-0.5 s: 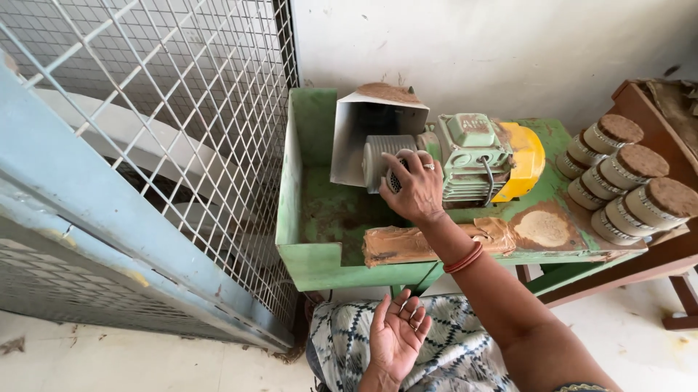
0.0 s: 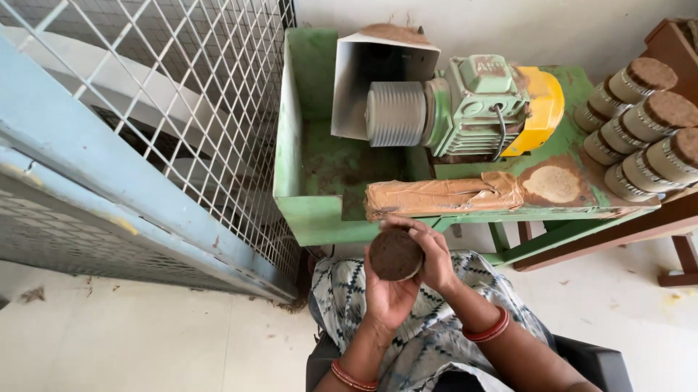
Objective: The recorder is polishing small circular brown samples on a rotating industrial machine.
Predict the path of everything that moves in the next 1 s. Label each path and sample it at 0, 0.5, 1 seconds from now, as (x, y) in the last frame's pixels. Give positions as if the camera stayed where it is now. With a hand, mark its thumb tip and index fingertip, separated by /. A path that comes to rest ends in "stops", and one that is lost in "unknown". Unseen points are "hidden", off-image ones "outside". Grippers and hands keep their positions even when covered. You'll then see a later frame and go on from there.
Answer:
round brown sample with patterned rim: (396, 255) (595, 167) (574, 164)
left hand: (366, 252)/(396, 237) (381, 261)/(427, 244) (387, 255)/(420, 239)
right hand: (413, 235)/(393, 220) (559, 181)/(599, 137) (555, 171)/(588, 135)

